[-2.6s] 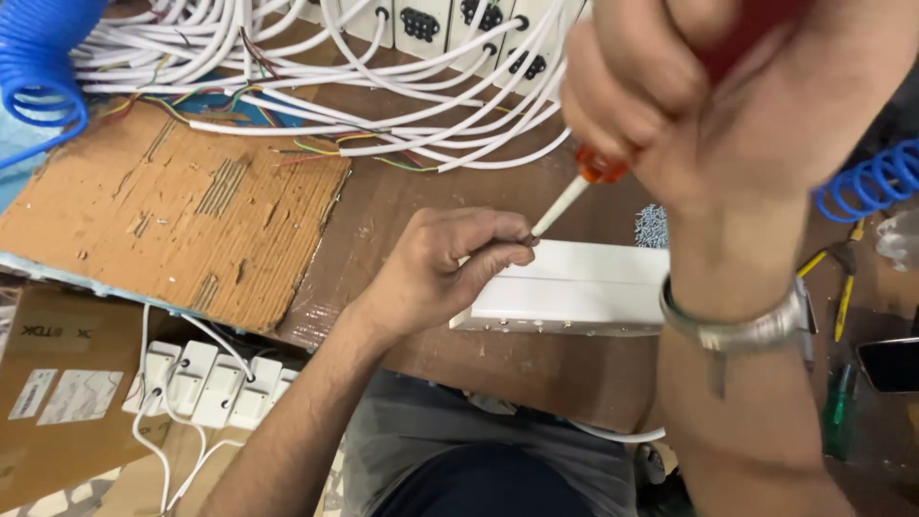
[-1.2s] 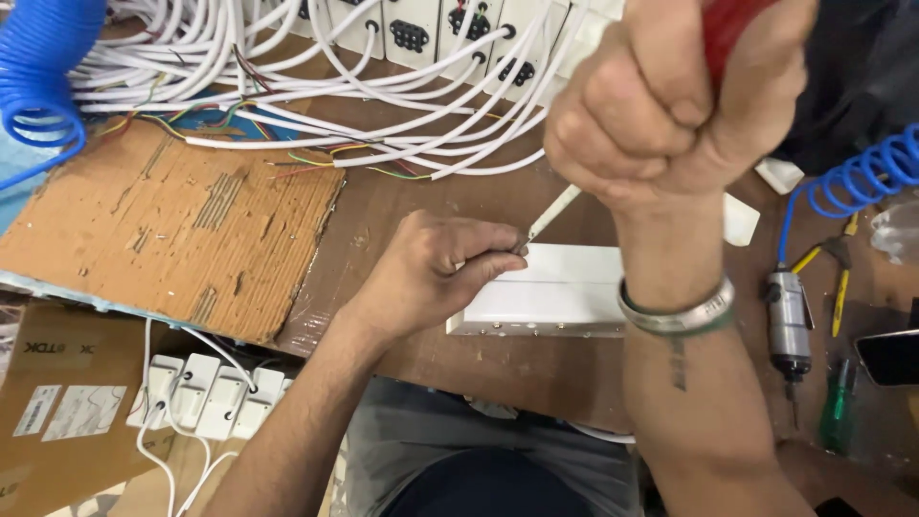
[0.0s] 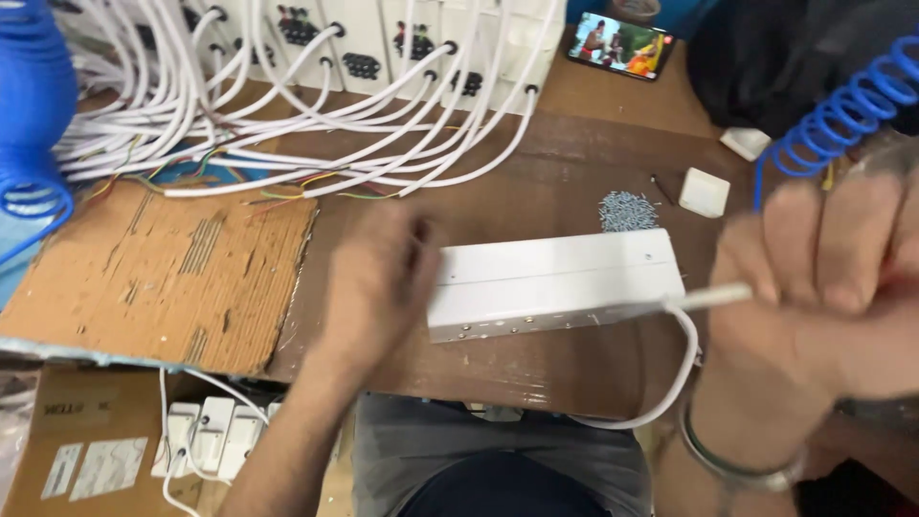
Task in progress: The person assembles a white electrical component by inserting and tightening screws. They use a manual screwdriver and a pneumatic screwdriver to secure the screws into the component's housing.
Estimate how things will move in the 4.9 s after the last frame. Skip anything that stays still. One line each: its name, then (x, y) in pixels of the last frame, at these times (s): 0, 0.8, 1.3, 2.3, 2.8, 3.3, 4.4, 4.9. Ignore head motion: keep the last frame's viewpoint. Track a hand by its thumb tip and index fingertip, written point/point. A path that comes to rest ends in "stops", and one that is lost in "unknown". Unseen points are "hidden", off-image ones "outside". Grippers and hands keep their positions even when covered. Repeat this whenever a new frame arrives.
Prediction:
red-handled screwdriver: (804, 287) (793, 297) (756, 312) (774, 253) stops
silver pneumatic screwdriver: (785, 290) (785, 290) (785, 290) (810, 308) (804, 297) outside (773, 271) (712, 261)
left hand: (435, 244)/(434, 219) (441, 223)/(462, 214) (443, 231)/(464, 220) (614, 205)/(607, 197) (604, 223)/(601, 219) (661, 219)/(677, 216) (532, 351)/(536, 336) (524, 359)/(520, 305)
right hand: outside/(907, 273) (755, 324)/(783, 299) (744, 349)/(736, 335) (794, 314)/(751, 304) (772, 303)/(737, 281) outside/(896, 231) (765, 265)/(725, 222) (718, 253)/(669, 215)

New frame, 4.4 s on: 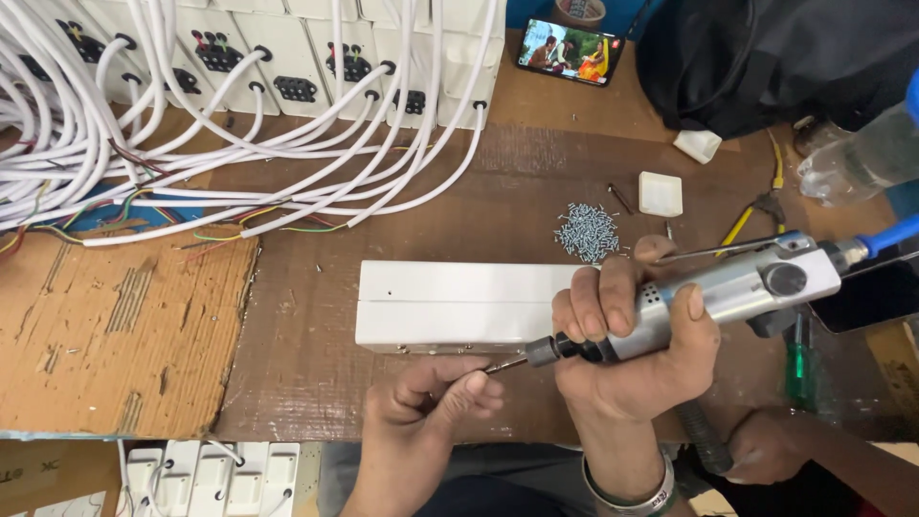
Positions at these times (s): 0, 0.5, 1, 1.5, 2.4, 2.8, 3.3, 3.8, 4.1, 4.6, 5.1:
silver pneumatic screwdriver: (696, 304) (632, 301) (447, 135) (425, 141) (475, 115) (508, 187) (544, 257) (675, 220) (718, 261) (682, 270) (682, 270)
small silver screw: (481, 373) (470, 392) (397, 270) (393, 274) (371, 269) (373, 260) (368, 258) (366, 276) (365, 286) (422, 357) (418, 397)
left hand: (480, 387)/(485, 369) (469, 401)/(458, 346) (391, 282)/(365, 209) (387, 288)/(360, 213) (374, 285)/(328, 218) (371, 272)/(343, 229) (367, 273)/(350, 244) (358, 286)/(333, 253) (356, 293)/(329, 264) (416, 368)/(358, 231) (406, 405)/(358, 248)
right hand: (690, 296)/(648, 252) (644, 287)/(592, 249) (384, 178)/(378, 114) (370, 176)/(356, 128) (445, 89)/(432, 56) (489, 210)/(489, 137) (536, 310)/(561, 223) (675, 274)/(702, 205) (710, 287)/(738, 255) (553, 293)/(546, 252) (443, 405)/(418, 393)

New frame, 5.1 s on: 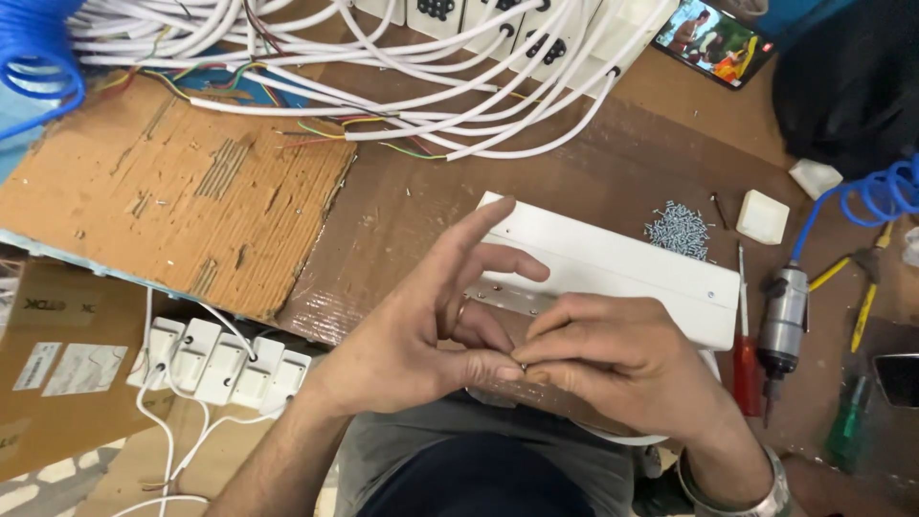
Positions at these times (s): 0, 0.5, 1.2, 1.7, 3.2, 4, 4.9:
white rectangular extension box with cord: (603, 276) (600, 275) (597, 279) (598, 286) (599, 290) (572, 274) (583, 277)
silver pneumatic screwdriver: (783, 325) (783, 325) (783, 325) (783, 325) (783, 325) (765, 297) (643, 96)
small silver screw: (521, 368) (518, 230) (509, 236) (510, 239) (506, 248) (471, 233) (493, 232)
left hand: (506, 372)/(501, 195) (517, 304)/(505, 168) (515, 307)/(504, 168) (516, 314)/(499, 174) (516, 320)/(491, 191) (492, 300)/(467, 207) (485, 257)/(494, 237)
right hand: (537, 382)/(520, 363) (538, 237)/(521, 228) (526, 242)/(522, 236) (529, 247)/(511, 236) (528, 257)/(522, 250) (747, 307)/(766, 320) (557, 130)/(534, 64)

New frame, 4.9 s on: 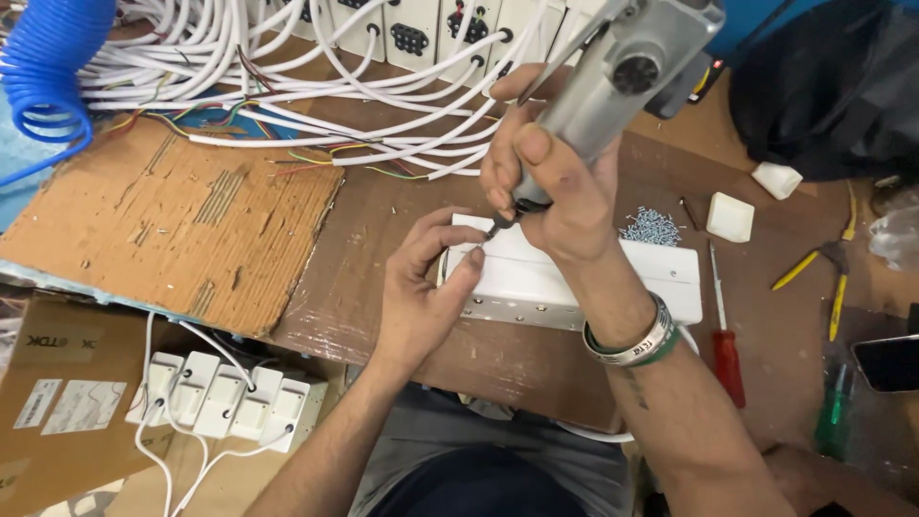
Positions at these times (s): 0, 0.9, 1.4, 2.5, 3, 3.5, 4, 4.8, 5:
silver pneumatic screwdriver: (596, 103) (592, 118) (579, 118) (580, 127) (597, 144) (592, 140) (582, 138) (584, 142) (595, 150)
left hand: (478, 263)/(485, 244) (486, 265)/(487, 243) (490, 258)/(492, 242) (510, 315)/(486, 222) (511, 316)/(484, 220) (511, 316)/(484, 225) (511, 315)/(489, 224) stops
right hand: (528, 137)/(505, 85) (527, 151)/(500, 96) (512, 163)/(489, 70) (499, 192)/(491, 141) (501, 206)/(498, 154) (493, 207)/(498, 165) (480, 214)/(498, 133) (487, 215)/(498, 170) (490, 220)/(501, 164)

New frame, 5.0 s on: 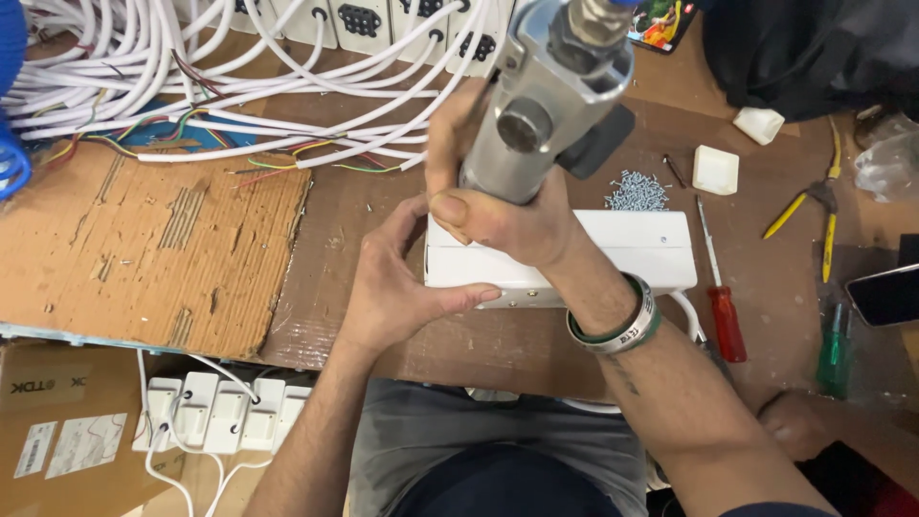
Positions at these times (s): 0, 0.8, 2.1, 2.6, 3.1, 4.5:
silver pneumatic screwdriver: (531, 122) (516, 133) (513, 136) (520, 140) (505, 135) (506, 135)
right hand: (441, 210)/(443, 147) (428, 218)/(432, 164) (427, 221)/(441, 165) (431, 224)/(444, 167) (423, 225)/(429, 175) (433, 223)/(444, 180)

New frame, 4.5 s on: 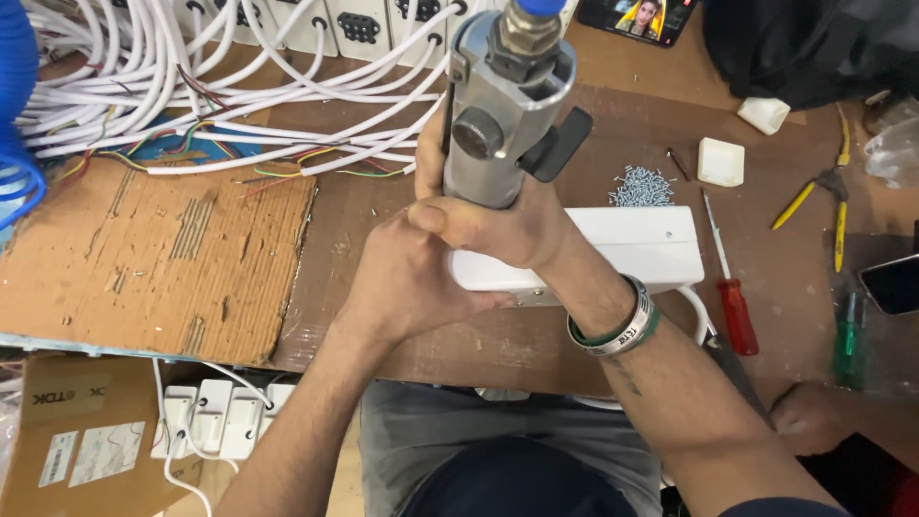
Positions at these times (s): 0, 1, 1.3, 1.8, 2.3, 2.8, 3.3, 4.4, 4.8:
white rectangular extension box with cord: (569, 256) (572, 255) (568, 256) (566, 264) (574, 273) (559, 277) (539, 284) stops
silver pneumatic screwdriver: (492, 129) (482, 136) (495, 108) (478, 103) (632, 94) outside (840, 145) (844, 149) (838, 155)
left hand: (495, 296)/(463, 219) (495, 295)/(469, 220) (506, 304)/(461, 233) (500, 305)/(462, 236) (502, 303)/(475, 216) (571, 277)/(545, 220) (666, 305)/(630, 243) (669, 310)/(654, 232) (668, 288)/(655, 242)
right hand: (424, 219)/(433, 176) (422, 228)/(416, 171) (413, 201)/(431, 187) (401, 175)/(430, 181) (587, 89)/(578, 50) (917, 252)/outside (755, 160)/(764, 109) (756, 191)/(742, 125) (731, 224)/(702, 163)

